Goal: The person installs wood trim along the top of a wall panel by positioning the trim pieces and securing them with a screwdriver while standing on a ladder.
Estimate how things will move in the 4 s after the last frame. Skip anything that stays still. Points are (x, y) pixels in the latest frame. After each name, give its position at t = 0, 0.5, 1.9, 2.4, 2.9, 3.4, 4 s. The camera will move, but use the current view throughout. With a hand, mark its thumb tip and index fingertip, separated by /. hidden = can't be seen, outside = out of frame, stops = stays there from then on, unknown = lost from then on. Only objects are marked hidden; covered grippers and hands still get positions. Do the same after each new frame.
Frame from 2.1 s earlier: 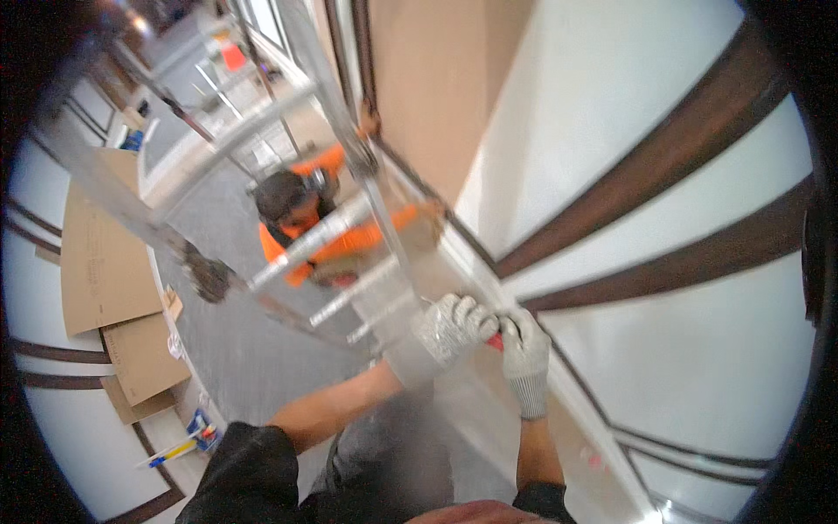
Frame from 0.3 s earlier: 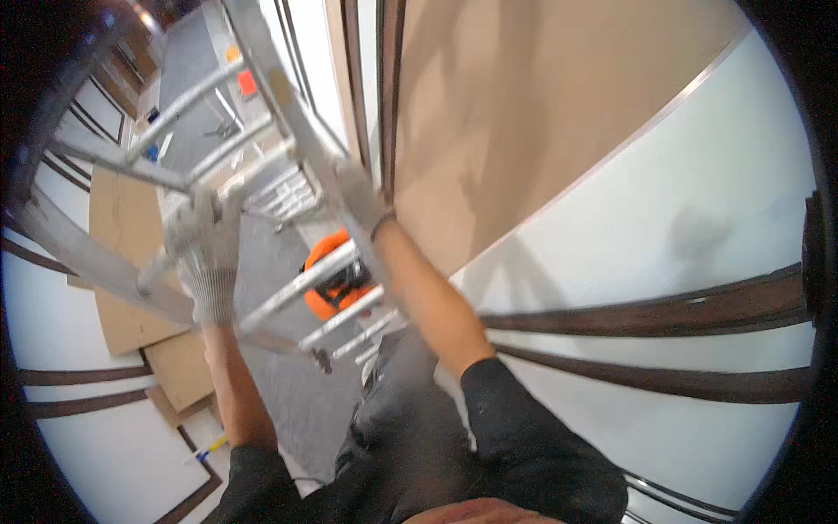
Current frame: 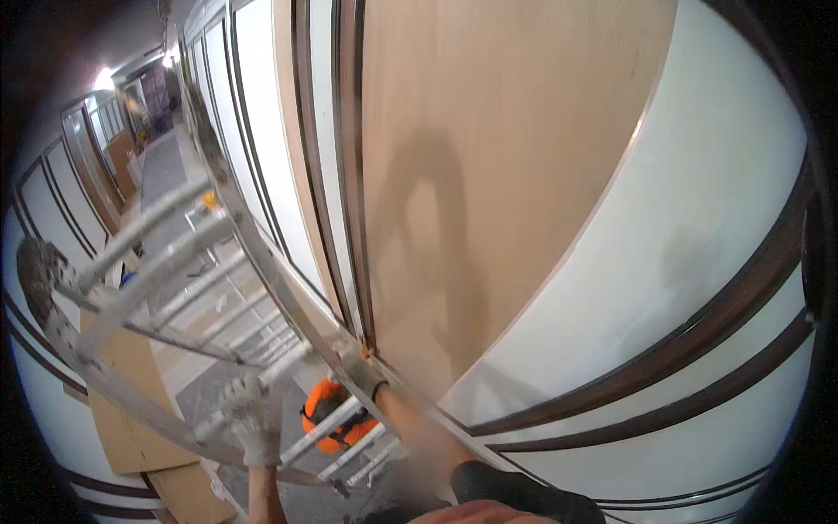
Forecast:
red and yellow screwdriver: hidden (296, 292) hidden hidden (449, 286) (387, 84) (417, 60)
left hand: (277, 386)/(261, 391) (277, 402)/(261, 404) (417, 198)/(429, 210) (436, 242)/(435, 263) (399, 81)/(403, 95) outside/(348, 6) outside/(390, 4)
right hand: (332, 342)/(328, 347) (306, 296)/(298, 304) (423, 212)/(447, 217) (427, 232)/(448, 242) (492, 263)/(462, 299) (411, 56)/(400, 110) (424, 45)/(444, 75)

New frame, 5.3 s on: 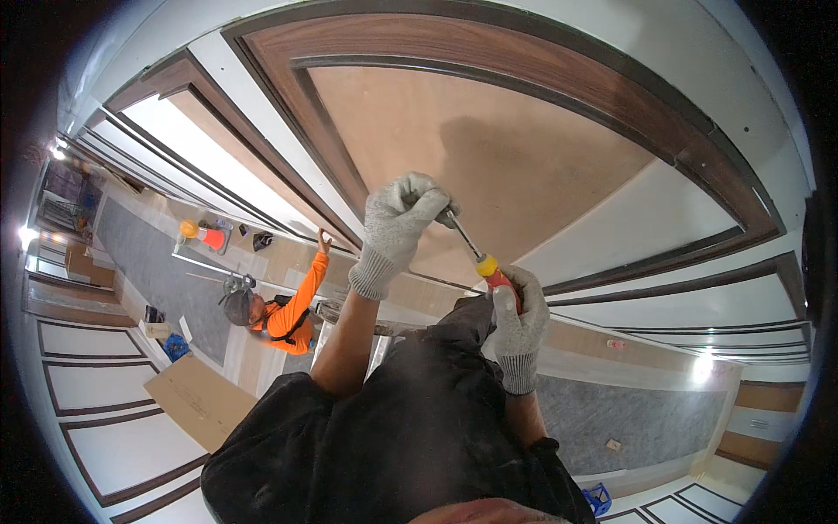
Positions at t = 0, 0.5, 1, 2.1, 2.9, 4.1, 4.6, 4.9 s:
red and yellow screwdriver: (487, 266) (519, 261) (560, 260) (607, 227) (599, 238) stops
small dark screw: hidden hidden (574, 187) (629, 156) (617, 162) (633, 159) stops
left hand: (438, 193)/(441, 199) (501, 189)/(510, 199) (573, 198)/(578, 211) (611, 119)/(639, 119) (601, 111)/(628, 110) (612, 117)/(634, 107) stops
right hand: (499, 287)/(503, 273) (513, 292)/(526, 270) (551, 289)/(559, 267) (596, 257)/(607, 240) (588, 268)/(603, 249) (591, 271)/(615, 253) stops

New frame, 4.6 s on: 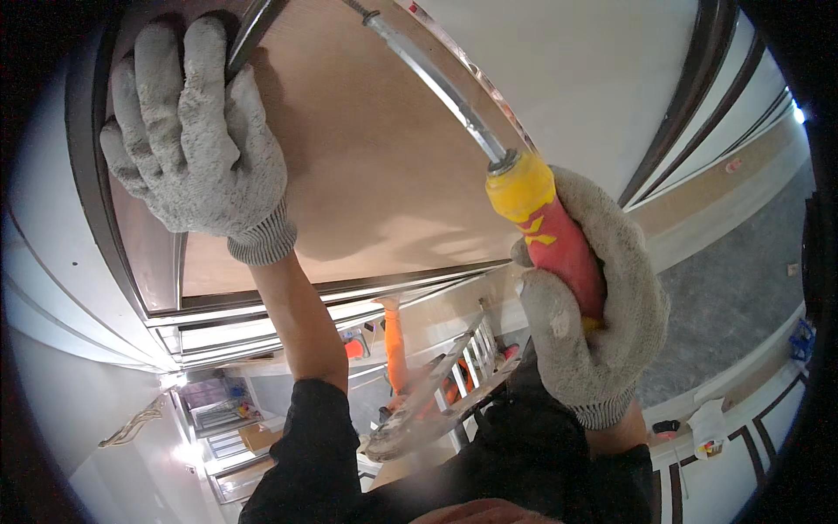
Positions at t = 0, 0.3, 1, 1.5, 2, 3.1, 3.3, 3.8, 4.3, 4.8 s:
red and yellow screwdriver: (516, 181) (514, 182) (481, 181) (454, 180) (473, 189) (488, 168) (475, 156) (444, 125) (454, 149) (436, 112)
small dark screw: (354, 5) (352, 6) (313, 2) (312, 34) (322, 42) (326, 18) (305, 10) (300, 8) (295, 5) (290, 3)
left hand: (240, 58)/(215, 18) (237, 62)/(213, 22) (238, 71)/(210, 34) (226, 87)/(198, 51) (250, 87)/(216, 53) (266, 62)/(229, 27) (248, 58)/(220, 22) (244, 55)/(215, 16) (246, 46)/(215, 12) (257, 52)/(226, 8)
right hand: (537, 280)/(564, 182) (531, 281)/(556, 182) (487, 299)/(533, 189) (462, 301)/(516, 174) (490, 285)/(535, 177) (515, 270)/(545, 175) (494, 276)/(532, 164) (473, 287)/(537, 166) (473, 293)/(518, 177) (473, 220)/(476, 105)

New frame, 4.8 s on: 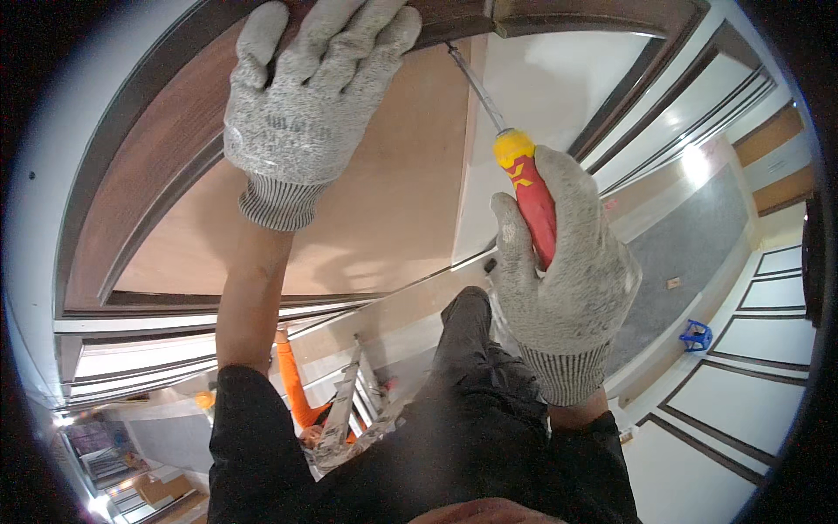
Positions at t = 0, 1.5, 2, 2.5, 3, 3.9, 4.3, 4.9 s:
red and yellow screwdriver: (512, 147) (529, 143) (539, 123) (528, 119) (524, 117) (511, 116) (518, 124) (500, 125)
left hand: (365, 49)/(391, 6) (385, 52)/(417, 4) (444, 47)/outside (428, 37)/outside (433, 31)/outside (408, 29)/outside (426, 39)/outside (391, 33)/outside
right hand: (510, 203)/(542, 151) (556, 174)/(550, 119) (597, 125)/(541, 111) (537, 175)/(559, 107) (581, 135)/(552, 106) (536, 150)/(541, 102) (571, 154)/(563, 117) (506, 168)/(533, 114)

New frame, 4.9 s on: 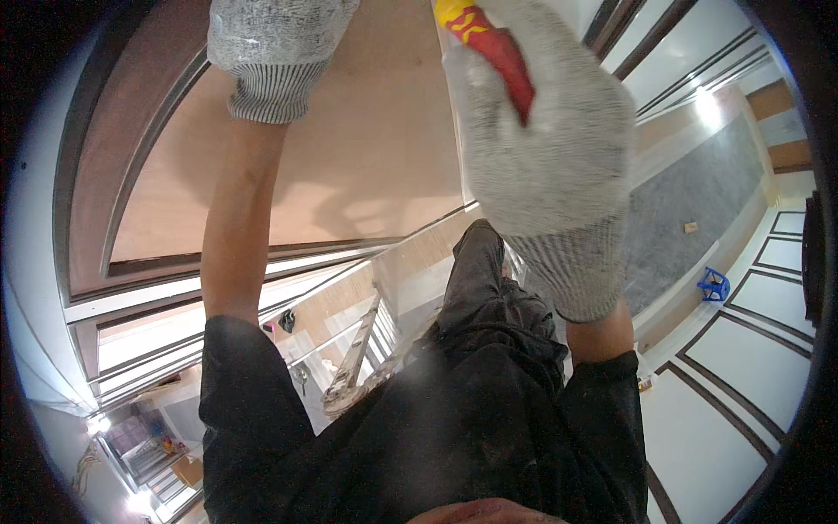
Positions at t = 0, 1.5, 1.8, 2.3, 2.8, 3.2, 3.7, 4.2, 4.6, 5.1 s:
red and yellow screwdriver: (456, 13) (579, 177) (563, 261) (555, 274) (559, 276) (559, 281) (576, 276) (581, 245) (551, 266) hidden
left hand: outside outside outside outside outside (309, 92)/(308, 50) (291, 262)/(288, 266) (350, 361)/(345, 376) (339, 345)/(341, 364) (334, 356)/(346, 372)
right hand: (468, 53)/(493, 0) (588, 203)/(591, 168) (567, 271)/(567, 256) (557, 281)/(559, 269) (560, 283)/(564, 272) (557, 285)/(561, 276) (575, 277)/(573, 272) (580, 247)/(577, 246) (551, 270)/(549, 270) (563, 260)/(564, 262)

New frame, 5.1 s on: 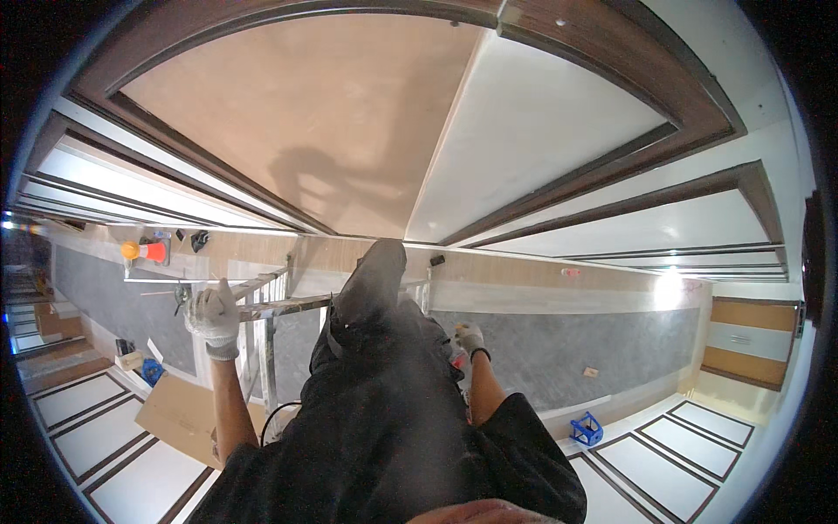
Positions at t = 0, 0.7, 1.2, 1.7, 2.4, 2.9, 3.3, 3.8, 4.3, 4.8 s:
red and yellow screwdriver: hidden hidden hidden hidden hidden hidden hidden (469, 315) (357, 250) (256, 279)
left hand: (219, 284)/(221, 304) (209, 279)/(218, 304) (208, 279)/(218, 306) (206, 281)/(216, 309) (209, 277)/(217, 302) (207, 279)/(216, 301) (208, 280)/(216, 299) (215, 279)/(221, 294) (210, 283)/(219, 302) (222, 280)/(220, 287)
right hand: (448, 324)/(447, 327) (450, 328)/(451, 330) (452, 330)/(454, 330) (448, 326)/(450, 325) (449, 329)/(453, 330) (452, 331)/(455, 329) (461, 349)/(463, 346) (462, 318)/(464, 316) (350, 268)/(360, 256) (246, 292)/(245, 288)

